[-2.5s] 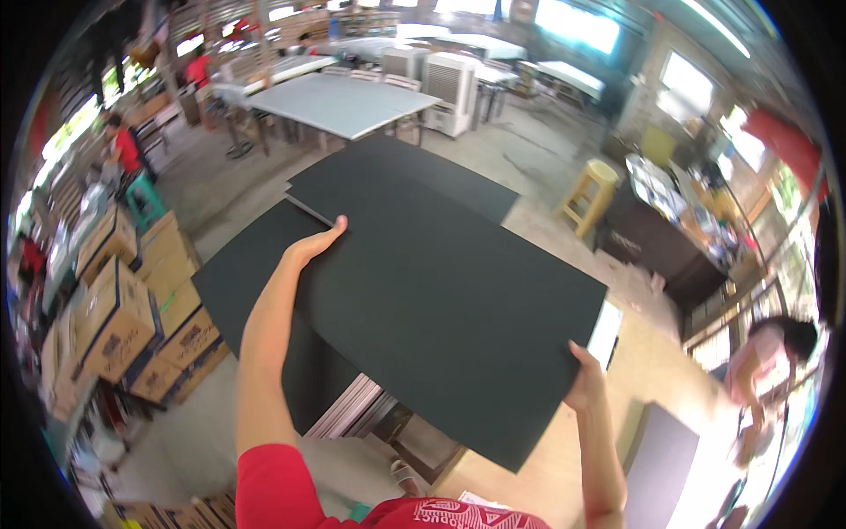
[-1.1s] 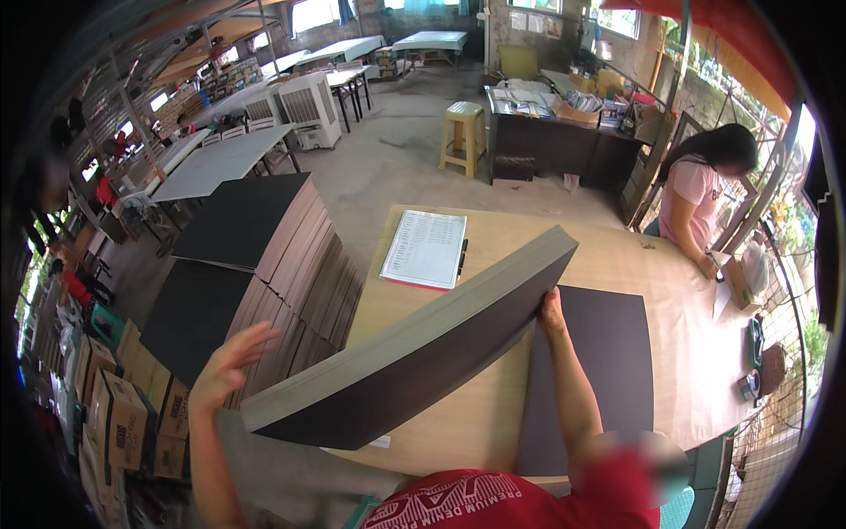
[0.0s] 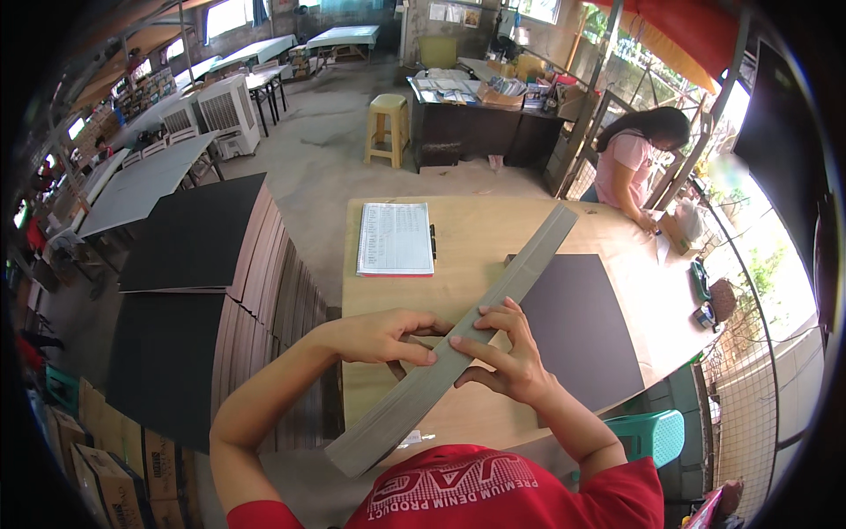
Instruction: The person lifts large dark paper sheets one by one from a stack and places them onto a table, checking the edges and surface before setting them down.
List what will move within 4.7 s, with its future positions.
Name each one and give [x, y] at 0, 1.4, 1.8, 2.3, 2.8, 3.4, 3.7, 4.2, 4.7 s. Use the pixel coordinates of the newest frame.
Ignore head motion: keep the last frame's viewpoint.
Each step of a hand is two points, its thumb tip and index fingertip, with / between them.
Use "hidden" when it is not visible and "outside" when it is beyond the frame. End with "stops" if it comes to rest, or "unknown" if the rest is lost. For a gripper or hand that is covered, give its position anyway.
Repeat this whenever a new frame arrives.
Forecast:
left hand: [438, 361]/[451, 336] [435, 376]/[429, 363] [434, 375]/[430, 363] [437, 360]/[439, 356] [439, 382]/[429, 374] [443, 386]/[433, 377] [442, 384]/[438, 373] [449, 394]/[436, 383] [445, 393]/[433, 385]
right hand: [462, 381]/[456, 342] [459, 384]/[467, 342] [460, 384]/[467, 345] [462, 385]/[470, 343] [463, 385]/[475, 347] [466, 388]/[478, 351] stops

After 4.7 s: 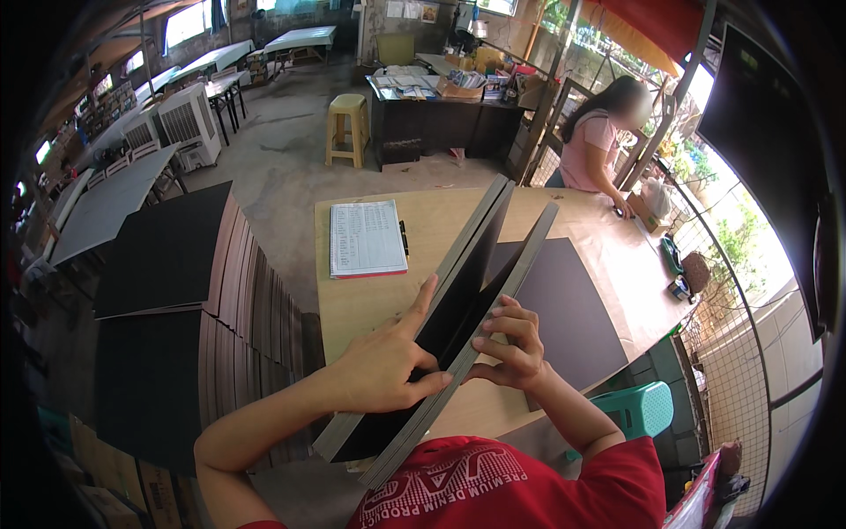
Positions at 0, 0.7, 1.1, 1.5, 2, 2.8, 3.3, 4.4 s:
thick bundle of black boards: [440, 331] [445, 332] [447, 326] [423, 317] [367, 441] [400, 354] [400, 400] [477, 432]
thin bunch of black boards: hidden hidden hidden hidden [498, 315] [207, 232] [108, 194] [164, 252]
left hand: [444, 385]/[429, 379] [447, 384]/[438, 377] [446, 392]/[428, 382] [437, 377]/[441, 357] [425, 353]/[438, 348] [432, 292]/[446, 252] [446, 324]/[463, 277] [344, 468]/[298, 428]
right hand: [460, 378]/[474, 344] [459, 378]/[483, 347] [455, 378]/[478, 349] [465, 373]/[482, 345] [557, 250]/[547, 246] [275, 124]/[243, 121] [125, 182]/[101, 191] [480, 359]/[481, 304]

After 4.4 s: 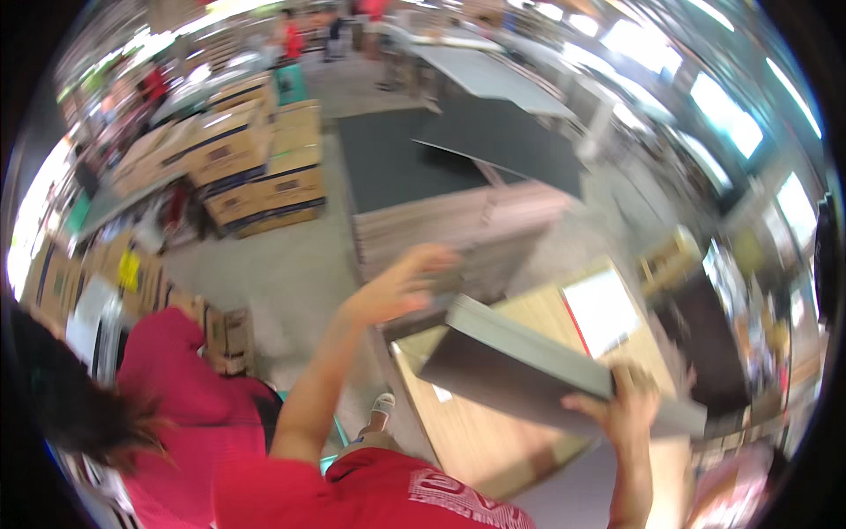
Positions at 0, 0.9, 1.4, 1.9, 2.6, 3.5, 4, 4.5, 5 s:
thick bundle of black boards: [542, 377] [706, 365] [624, 521] [593, 496] [609, 496] [617, 467] stops
left hand: [442, 302]/[457, 266] [577, 412]/[586, 375] [619, 486]/[604, 480] [596, 469]/[569, 468] [585, 468]/[560, 449] [475, 207]/[441, 191] [424, 136]/[421, 137] [461, 131]/[433, 127] [469, 127]/[445, 130]

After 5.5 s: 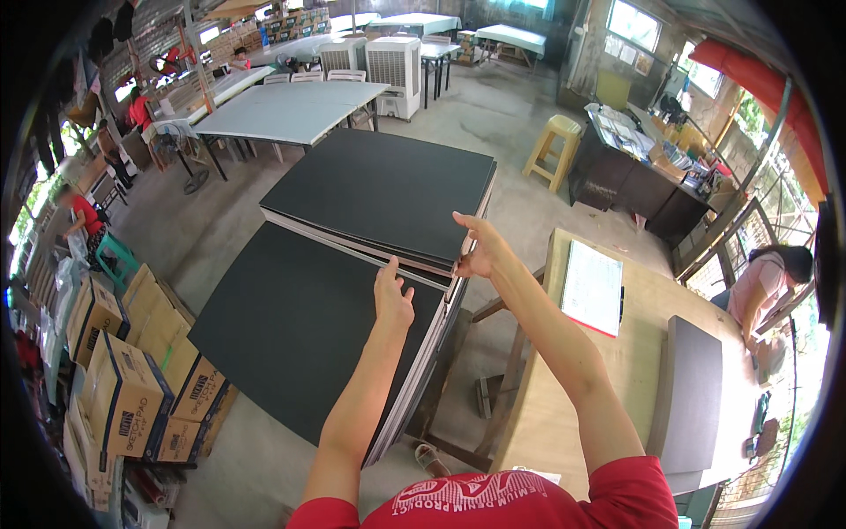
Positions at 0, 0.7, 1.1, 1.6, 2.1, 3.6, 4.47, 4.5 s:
thick bundle of black boards: [383, 196] [376, 266] [407, 319] [522, 335] [639, 402] [693, 431] stops
left hand: [393, 255]/[391, 263] [404, 349]/[382, 346] [312, 244]/[294, 262] [348, 344]/[328, 315] [556, 490]/[528, 468] [686, 448]/[687, 420] stops
right hand: [454, 216]/[456, 230] [472, 276]/[468, 272] [539, 329]/[524, 322] [652, 339]/[629, 330] [726, 342]/[709, 320] [670, 457]/[695, 433] stops

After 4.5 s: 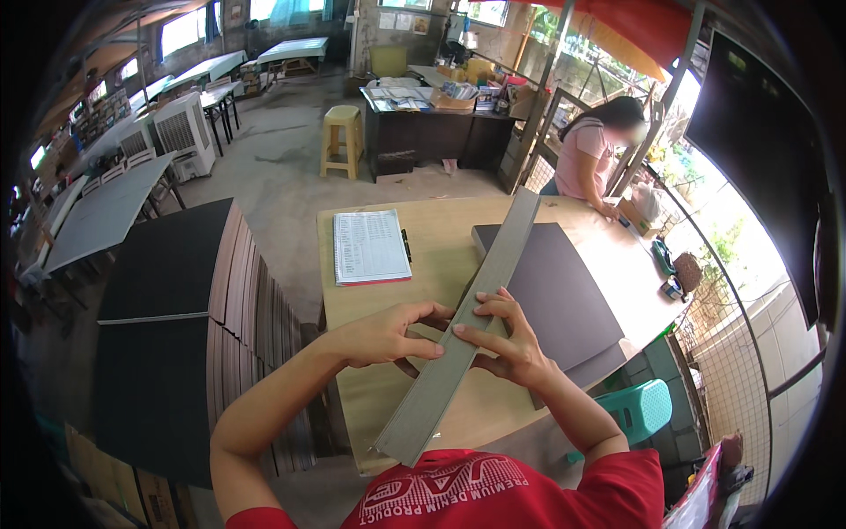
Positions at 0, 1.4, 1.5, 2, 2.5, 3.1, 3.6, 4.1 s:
left hand: [445, 351]/[452, 319] [437, 354]/[456, 325] [435, 356]/[459, 322] [435, 355]/[457, 321] [436, 354]/[458, 322] [436, 348]/[460, 324] [457, 364]/[451, 349] [459, 367]/[453, 354]

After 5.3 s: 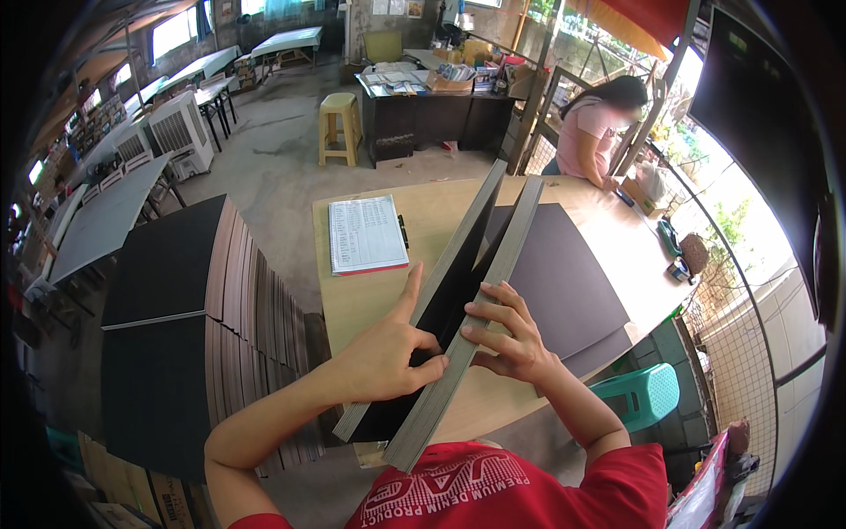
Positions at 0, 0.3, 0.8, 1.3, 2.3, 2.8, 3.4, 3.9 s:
thick bundle of black boards: [449, 317] [447, 315] [445, 314] [444, 311] [448, 310] [454, 314] [419, 313] [407, 324]
thin bunch of black boards: hidden hidden hidden hidden hidden hidden [513, 298] outside
left hand: [443, 367]/[437, 358] [440, 366]/[435, 356] [441, 366]/[434, 357] [441, 358]/[438, 348] [450, 367]/[447, 352] [454, 370]/[451, 353] [418, 358]/[427, 358] [420, 357]/[426, 370]
right hand: [466, 364]/[464, 332] [464, 363]/[463, 329] [464, 362]/[463, 331] [459, 363]/[461, 330] [461, 364]/[471, 335] [465, 366]/[478, 337] [596, 211]/[583, 196] unknown

